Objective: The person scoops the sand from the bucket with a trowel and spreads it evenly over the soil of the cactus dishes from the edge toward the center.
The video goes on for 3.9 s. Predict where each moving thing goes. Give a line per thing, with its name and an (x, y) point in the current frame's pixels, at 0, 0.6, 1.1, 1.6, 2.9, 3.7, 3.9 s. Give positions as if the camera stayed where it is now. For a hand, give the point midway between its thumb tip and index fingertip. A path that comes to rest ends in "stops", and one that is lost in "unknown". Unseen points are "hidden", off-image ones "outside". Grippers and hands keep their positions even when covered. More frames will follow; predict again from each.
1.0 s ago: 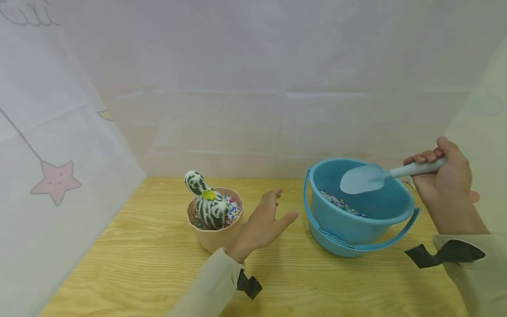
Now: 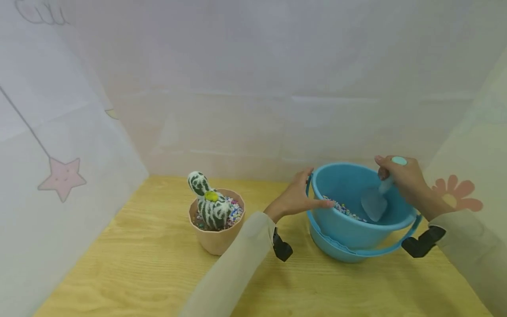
light blue trowel: (381, 190) (370, 196) (364, 195) (355, 196) (375, 187) stops

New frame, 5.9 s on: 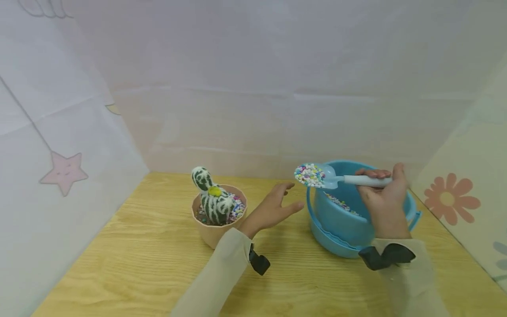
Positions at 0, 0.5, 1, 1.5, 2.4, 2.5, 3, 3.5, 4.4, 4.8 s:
light blue trowel: (342, 179) (320, 177) (300, 176) (287, 177) (273, 192) (273, 194) (273, 199) (273, 202) (274, 204) (273, 206)
left hand: (305, 193) (298, 203) (291, 212) (282, 218) (270, 222) (270, 222) (265, 229) (251, 234) (211, 222) (201, 210)
right hand: (403, 171) (377, 166) (353, 165) (338, 163) (321, 177) (321, 178) (319, 185) stops

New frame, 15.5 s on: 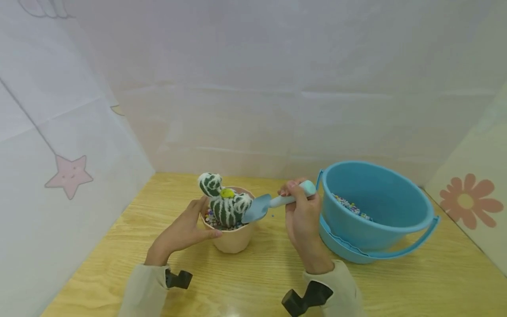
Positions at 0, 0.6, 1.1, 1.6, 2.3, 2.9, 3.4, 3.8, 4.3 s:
light blue trowel: (275, 202) (275, 201) (283, 202) (295, 203) (312, 205) (329, 207) (351, 204) (369, 196) (391, 188)
left hand: (220, 213) (217, 215) (212, 217) (208, 227) (225, 249) (250, 249) (274, 243) (290, 232) (302, 218)
right hand: (297, 187) (298, 187) (318, 185) (335, 184) (356, 184) (378, 186) (409, 183) (436, 176) (460, 169)

